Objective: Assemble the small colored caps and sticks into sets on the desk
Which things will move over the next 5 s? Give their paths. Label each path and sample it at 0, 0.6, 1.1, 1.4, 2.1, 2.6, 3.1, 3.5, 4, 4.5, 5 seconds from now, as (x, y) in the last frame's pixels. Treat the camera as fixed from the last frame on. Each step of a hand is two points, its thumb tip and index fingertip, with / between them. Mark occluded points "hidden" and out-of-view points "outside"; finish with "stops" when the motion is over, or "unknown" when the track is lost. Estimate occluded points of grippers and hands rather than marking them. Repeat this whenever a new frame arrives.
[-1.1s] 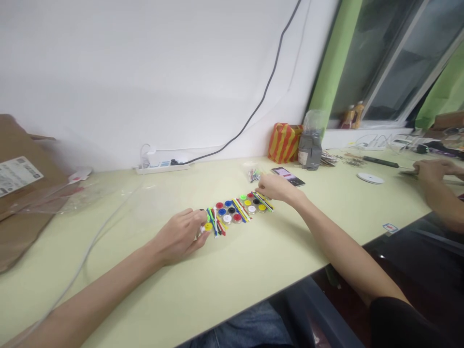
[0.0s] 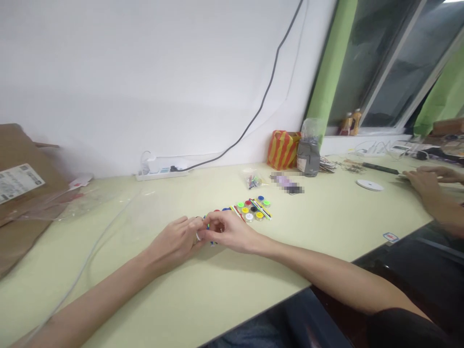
white cap: (199, 236) (248, 216) (274, 206) stops
clear plastic bag: (252, 180) (252, 180) (252, 180) (252, 180) (252, 180) (253, 182) (237, 179) (207, 183) (186, 181) (190, 172) (181, 165)
yellow cap: hidden hidden hidden hidden hidden hidden hidden (213, 176) (190, 175) (197, 178) (202, 194)
yellow stick: hidden hidden hidden hidden hidden hidden hidden hidden (189, 165) (194, 172) (195, 194)
red cap: hidden hidden hidden hidden hidden hidden hidden (209, 194) (185, 214) stops
red stick: hidden hidden hidden hidden hidden hidden hidden (201, 198) (193, 216) stops
green cap: hidden hidden hidden hidden hidden hidden hidden (211, 186) (182, 208) stops
black cap with stick: hidden hidden hidden hidden hidden hidden hidden (220, 181) (196, 199) (196, 203) (196, 203)
left hand: (205, 235)/(206, 230) (185, 215)/(192, 206) (189, 218)/(190, 223) (189, 219)/(190, 223) (188, 219)/(191, 224) (187, 220)/(191, 224) (187, 222)/(191, 224) (181, 217)/(177, 196) (189, 216)/(177, 197) (189, 218)/(180, 198) (187, 216)/(182, 210)
right hand: (196, 241)/(204, 238) (280, 195)/(283, 195) (274, 209)/(278, 207) (271, 202)/(273, 203) (266, 184)/(267, 174) (269, 180)/(270, 172) (250, 173)/(253, 163) (218, 171)/(212, 158) (196, 161)/(176, 152) (197, 153)/(178, 145) (184, 143)/(171, 142)

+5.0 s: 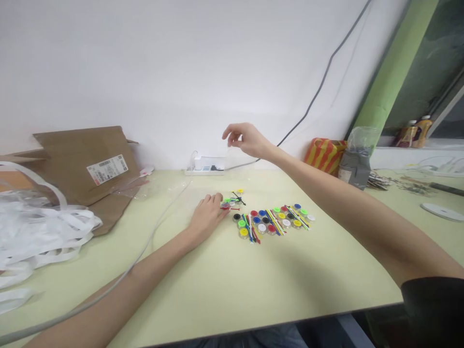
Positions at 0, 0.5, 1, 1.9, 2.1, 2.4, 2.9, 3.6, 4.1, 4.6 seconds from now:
yellow cap: (241, 191) (241, 191) (241, 191) (241, 191) (241, 191) (242, 189) (243, 185) (244, 209) (246, 212) (244, 217)
left hand: (227, 209)/(223, 203) (223, 209)/(226, 206) (224, 210)/(225, 207) (224, 212)/(226, 208) (223, 212)/(225, 205) (223, 211)/(224, 210) (223, 213)/(228, 213) (241, 216)/(243, 208) (243, 219)/(248, 214) (241, 225)/(247, 223)
right hand: (235, 144)/(225, 142) (189, 185)/(173, 193) (208, 193)/(202, 195) (200, 199)/(199, 201) (186, 206)/(184, 210) (220, 187)/(214, 189) (242, 188)/(241, 186) (245, 214)/(241, 218) (246, 215)/(246, 222) (253, 224)/(248, 229)

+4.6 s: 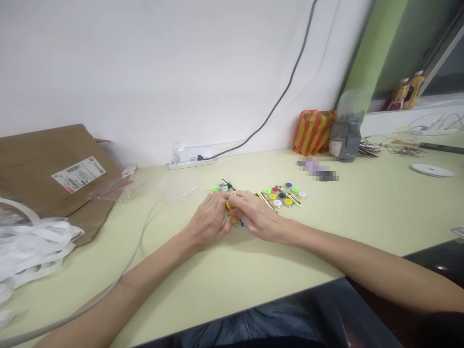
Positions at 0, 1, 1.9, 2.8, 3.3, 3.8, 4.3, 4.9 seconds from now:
yellow cap: (228, 206) (217, 201) (219, 206) stops
yellow stick: hidden (251, 174) (244, 179) (238, 196) (217, 213) (202, 224) (212, 228) (210, 230)
left hand: (228, 214)/(234, 212) (221, 203)/(218, 202) (215, 202)/(221, 195) (230, 212)/(228, 218) (206, 210)/(198, 220) (206, 212)/(200, 219) (207, 217)/(206, 225) (203, 201)/(219, 192)
right hand: (239, 212)/(234, 218) (252, 180)/(253, 185) (247, 184)/(248, 189) (229, 206)/(233, 208) (236, 197)/(233, 189) (243, 194)/(235, 193) (245, 194)/(236, 198) (244, 194)/(234, 197)

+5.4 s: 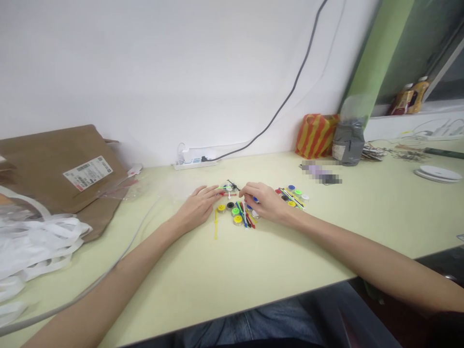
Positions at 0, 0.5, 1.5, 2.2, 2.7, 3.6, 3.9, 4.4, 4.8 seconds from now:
red cap: (221, 193) (220, 178) (238, 192) (235, 206) (232, 207) (235, 216) (233, 215) (204, 227) (195, 206)
red stick: (230, 194) (228, 177) (229, 191) hidden hidden (244, 190) (238, 193) (203, 214) (205, 222)
left hand: (212, 203)/(226, 198) (208, 198)/(226, 181) (232, 204)/(229, 180) (238, 212)/(237, 212) (235, 212)/(230, 213) (237, 220)/(239, 218) (233, 219)/(236, 213) (207, 227)/(197, 232) (200, 209)/(199, 214)
right hand: (248, 196)/(240, 200) (251, 191)/(240, 188) (245, 192)/(245, 198) (236, 211)/(238, 213) (237, 211)/(233, 214) (240, 194)/(241, 198) (245, 187)/(243, 184) (248, 192)/(244, 191) (249, 195)/(243, 199)

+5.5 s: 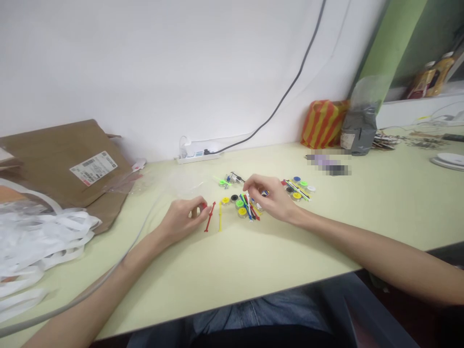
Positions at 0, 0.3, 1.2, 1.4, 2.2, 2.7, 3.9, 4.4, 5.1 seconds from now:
red cap: (202, 205) (207, 206) (212, 205) (215, 204) (226, 204) (228, 209) stops
red stick: (210, 217) (214, 218) (215, 220) (215, 220) (215, 220) (215, 220) (221, 219) (218, 221) (218, 221)
green cap: (223, 183) (223, 183) (223, 183) (223, 183) (223, 183) (223, 183) (223, 183) (223, 183) (215, 172)
green stick: (217, 180) (217, 180) (217, 180) (217, 180) (217, 180) (217, 180) (217, 180) (213, 173) (207, 162)
left hand: (208, 209)/(206, 212) (210, 210)/(207, 215) (215, 209)/(220, 203) (218, 211)/(220, 203) (229, 208)/(231, 206) (230, 213)/(227, 210) (221, 204)/(216, 219) (214, 202)/(210, 211) (208, 196)/(205, 206)
right hand: (252, 191)/(245, 194) (252, 191)/(245, 195) (251, 193)/(244, 196) (251, 193)/(244, 197) (251, 194)/(244, 199) (251, 195)/(245, 200) (251, 196)/(244, 201) (239, 183)/(233, 183) (218, 177)/(217, 178)

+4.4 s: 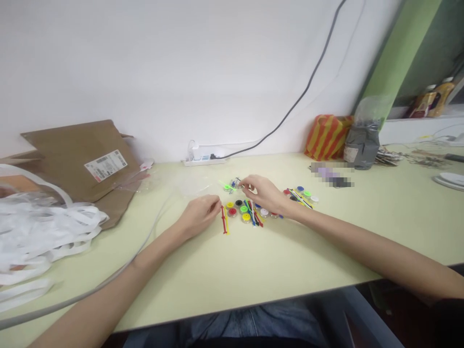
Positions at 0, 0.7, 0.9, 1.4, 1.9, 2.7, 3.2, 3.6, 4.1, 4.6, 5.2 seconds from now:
green cap: (228, 188) (222, 176) (220, 173) (238, 213) (237, 222) (230, 209) (234, 218) stops
green stick: (221, 176) (216, 166) (215, 163) (238, 204) (242, 228) (253, 196) (253, 194) (249, 191) (249, 190) (247, 198) hidden
left hand: (219, 205)/(215, 214) (214, 199)/(210, 208) (214, 194)/(210, 199) (238, 220)/(237, 215) (235, 228)/(234, 224) (232, 213)/(234, 208) (236, 223)/(241, 219) (235, 221)/(233, 222) (235, 221)/(238, 221) (236, 216)/(239, 218) (218, 214)/(213, 221)
right hand: (245, 189)/(238, 188) (223, 181)/(223, 182) (221, 173)/(221, 175) (239, 213)/(244, 215) (236, 220)/(243, 224) (249, 193)/(254, 196) (250, 193)/(254, 195) (248, 193)/(252, 196) (247, 193)/(251, 197) (243, 199)/(246, 203) (247, 199)/(244, 193)

